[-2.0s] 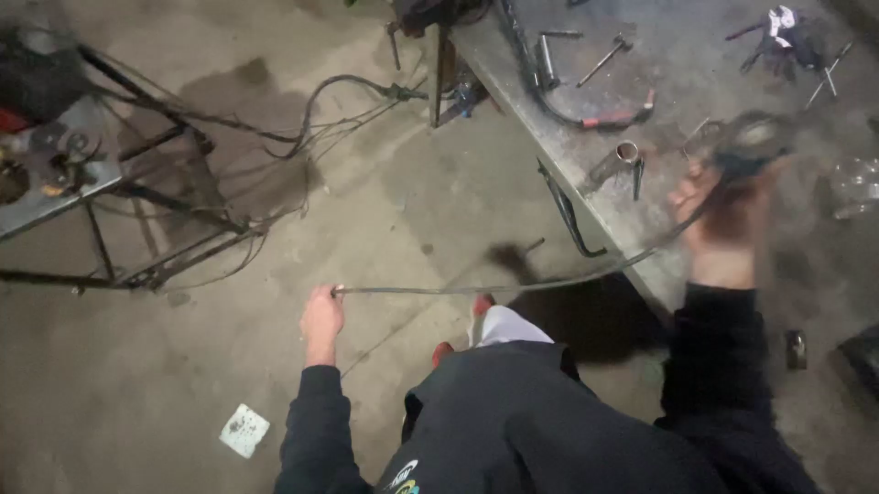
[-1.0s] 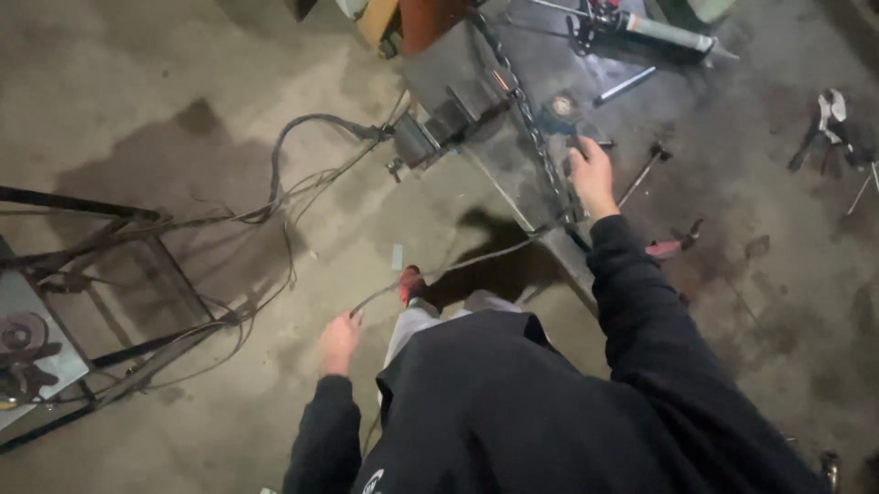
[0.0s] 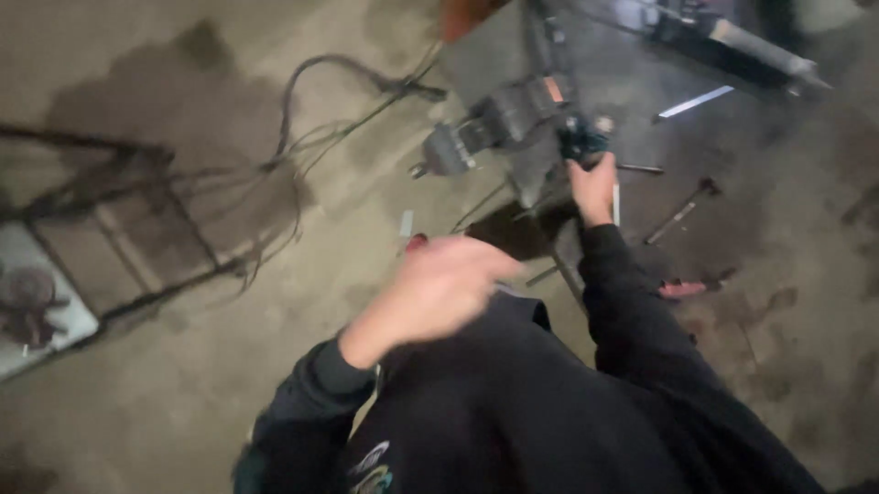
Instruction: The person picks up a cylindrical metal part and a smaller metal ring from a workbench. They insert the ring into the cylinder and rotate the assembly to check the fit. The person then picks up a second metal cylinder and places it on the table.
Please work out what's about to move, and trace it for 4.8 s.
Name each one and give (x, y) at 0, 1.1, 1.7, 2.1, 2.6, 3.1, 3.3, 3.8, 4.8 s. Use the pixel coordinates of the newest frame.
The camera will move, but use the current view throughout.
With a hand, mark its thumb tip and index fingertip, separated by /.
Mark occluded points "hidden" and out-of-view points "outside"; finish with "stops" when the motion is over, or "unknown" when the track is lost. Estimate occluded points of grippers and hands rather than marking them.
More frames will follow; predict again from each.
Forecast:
blue corded angle grinder: (586, 141) (615, 132) (616, 121) (608, 119) (587, 130) stops
left hand: (485, 281)/(515, 271) (348, 365)/(359, 349) (336, 356)/(329, 349) (348, 328)/(340, 318) (346, 334)/(349, 322) (353, 307)/(350, 306) (358, 303)/(354, 312) (289, 328)/(293, 333) outside
right hand: (570, 161)/(595, 155) (597, 150)/(605, 146) (604, 151)/(622, 127) (608, 111)/(623, 124) (600, 128)/(607, 139) (554, 160)/(555, 181) (531, 168)/(540, 190) (512, 181)/(515, 206) (306, 273)/(320, 273)

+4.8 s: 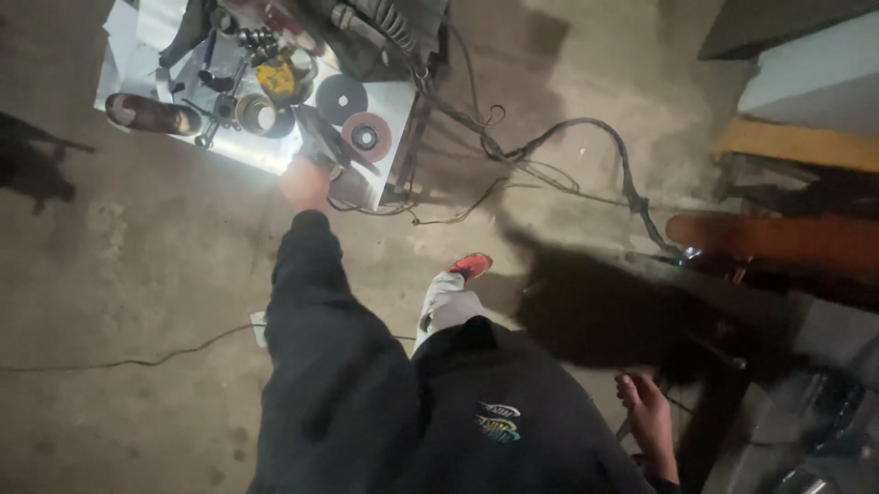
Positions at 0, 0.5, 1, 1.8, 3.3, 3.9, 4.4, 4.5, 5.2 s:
metal welding ground clamp: (321, 137) (539, 236) (763, 474) outside (829, 455) (825, 445) (802, 466) (810, 486) (835, 461)
left hand: (320, 166)/(303, 157) (490, 244)/(492, 229) (667, 428)/(672, 409) (676, 474)/(667, 457) (703, 419)/(694, 403) (697, 412)/(689, 397) (686, 403)/(678, 389) (683, 401)/(675, 387) (677, 401)/(669, 386)
right hand: (626, 379)/(622, 380) (609, 372)/(599, 364) (679, 432)/(664, 408) outside/(754, 487) (783, 454)/(796, 442) (783, 448)/(790, 441) (770, 470)/(766, 454) (784, 480)/(773, 464) (811, 476)/(805, 469)

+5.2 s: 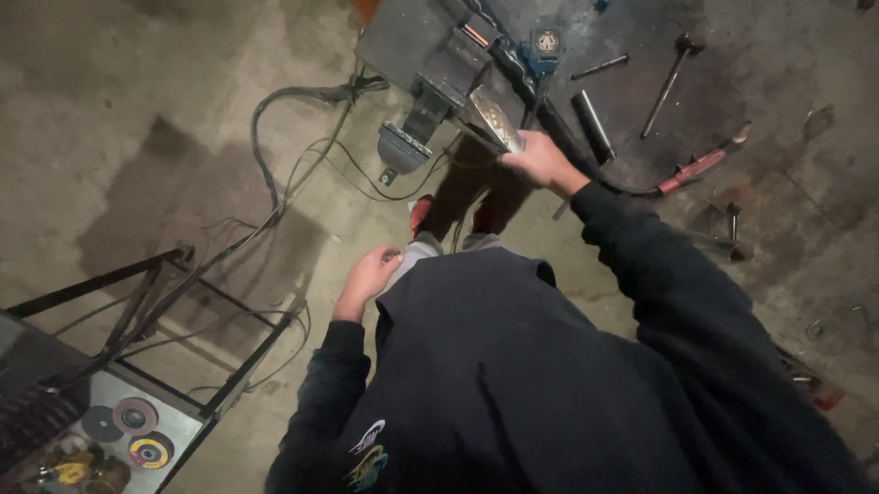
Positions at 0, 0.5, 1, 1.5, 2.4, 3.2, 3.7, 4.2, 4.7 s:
metal welding ground clamp: (497, 126) (482, 100) (492, 118) stops
narrow perforated metal tube: (593, 126) (593, 126) (593, 126) (593, 126) (596, 123) (668, 168) (646, 186) (621, 190) (563, 183)
small metal ring washer: hidden hidden hidden hidden hidden (586, 214) (567, 233) (546, 232) (570, 225)
left hand: (400, 258)/(395, 250) (402, 262)/(397, 254) (396, 240)/(393, 234) (508, 235)/(514, 218) (492, 254)/(497, 236) (586, 212)/(597, 182) (561, 224)/(572, 209) (540, 223)/(549, 202) (548, 226)/(560, 208)
right hand: (503, 160)/(510, 150) (498, 135)/(503, 129) (559, 143)/(567, 119) (605, 233)/(602, 215) (606, 147)/(626, 133) (673, 212)/(660, 161) (628, 234)/(627, 182) (616, 235)/(611, 186) (591, 181)/(546, 191)

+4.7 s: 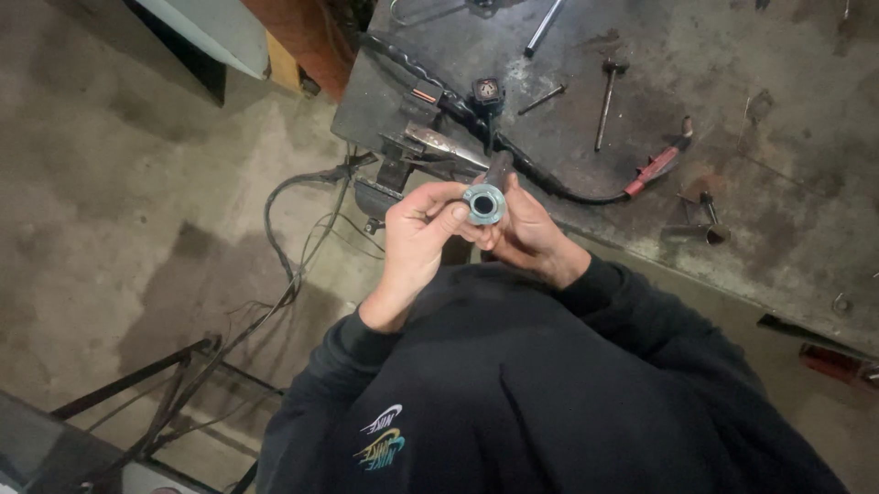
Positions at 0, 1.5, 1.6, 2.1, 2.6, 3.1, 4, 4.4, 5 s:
narrow perforated metal tube: (493, 182) (468, 225) (459, 222) (537, 240) (526, 214) (530, 205) (539, 213) stops
wide steel cylinder: (694, 235) (694, 235) (694, 235) (694, 235) (694, 245) (689, 208) (623, 205) (605, 209) (604, 211)
small metal ring washer: (483, 204) (424, 219) (420, 216) (513, 226) (493, 196) (483, 196) (512, 211) (533, 205) (526, 211)
left hand: (463, 207)/(473, 192) (435, 228)/(438, 205) (430, 231)/(432, 206) (509, 237)/(524, 211) (500, 219)/(507, 181) (486, 215)/(490, 172) (514, 230)/(514, 183) (540, 233)/(534, 181) (533, 237)/(530, 183)
right hand: (512, 173)/(476, 190) (506, 235)/(509, 204) (520, 229)/(521, 201) (622, 243)/(603, 230) (676, 237)/(710, 239) (717, 220)/(679, 193) (638, 225)/(620, 186) (617, 223)/(596, 190) (608, 227)/(591, 197)

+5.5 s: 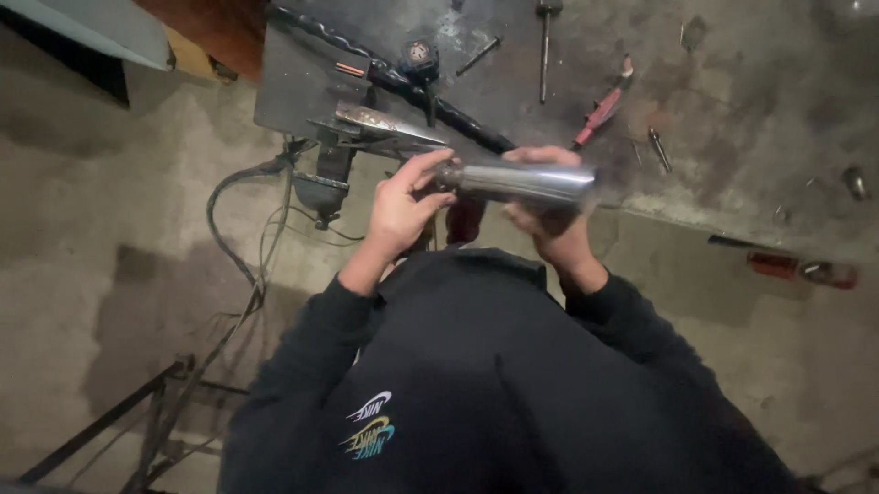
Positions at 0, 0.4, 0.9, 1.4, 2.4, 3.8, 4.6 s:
narrow perforated metal tube: (452, 176) (456, 179) (462, 185) (468, 191) (468, 192) (441, 206) (454, 195)
wide steel cylinder: (527, 182) (479, 218) (496, 204) (525, 165) (541, 164) (549, 160) (545, 152)
small metal ring washer: (441, 176) (434, 185) (426, 195) (456, 198) (436, 202) (438, 209) (409, 219)
left hand: (451, 200)/(449, 150) (450, 204)/(455, 170) (435, 215)/(436, 171) (477, 224)/(454, 165) (462, 230)/(428, 177) (465, 234)/(431, 180) (438, 254)/(403, 188)
right hand: (519, 199)/(542, 150) (460, 234)/(472, 187) (479, 234)/(489, 176) (535, 183)/(508, 150) (542, 186)/(524, 148) (577, 167)/(537, 146) (568, 159)/(531, 147)

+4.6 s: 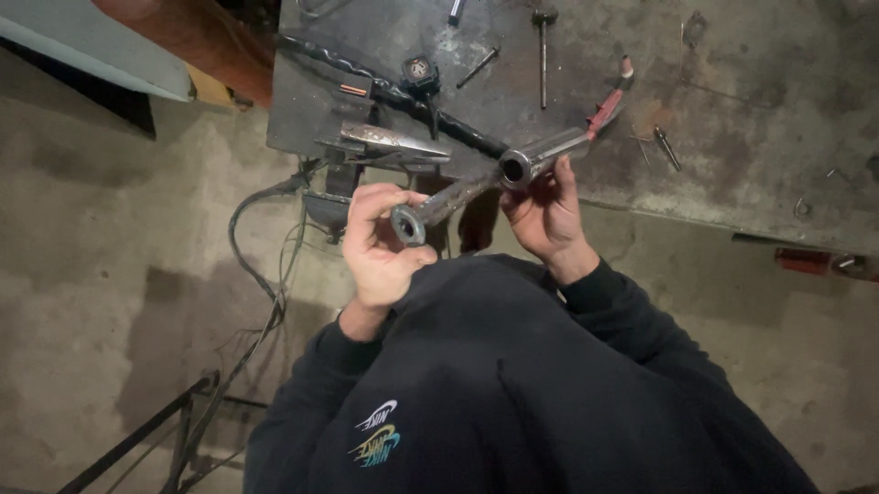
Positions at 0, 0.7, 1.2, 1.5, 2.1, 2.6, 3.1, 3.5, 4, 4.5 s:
narrow perforated metal tube: (450, 200) (484, 195) (484, 188) (483, 185) (482, 177) (468, 186) (458, 185) (453, 189) (443, 204) (466, 179)
wide steel cylinder: (544, 154) (511, 168) (512, 171) (512, 169) (548, 161) (547, 170) (489, 215) (485, 219) (514, 202) (678, 150)
small metal ring washer: (408, 225) (477, 203) (509, 205) (511, 204) (465, 184) (451, 189) (443, 196) (438, 200) (432, 205) (411, 197)
left hand: (438, 259)/(401, 196) (498, 227)/(476, 169) (522, 233)/(508, 170) (521, 230)/(511, 171) (473, 213)/(461, 146) (470, 211)/(449, 147) (456, 214)/(459, 168) (451, 214)/(446, 165) (444, 219)/(444, 187) (419, 210)/(422, 183)
right hand: (567, 160)/(530, 150) (534, 174)/(491, 172) (539, 175)/(494, 174) (540, 173)/(501, 171) (552, 177)/(520, 164) (535, 193)/(526, 153) (469, 232)/(480, 183) (465, 245)/(473, 188) (498, 231)/(513, 175) (651, 216)/(674, 119)

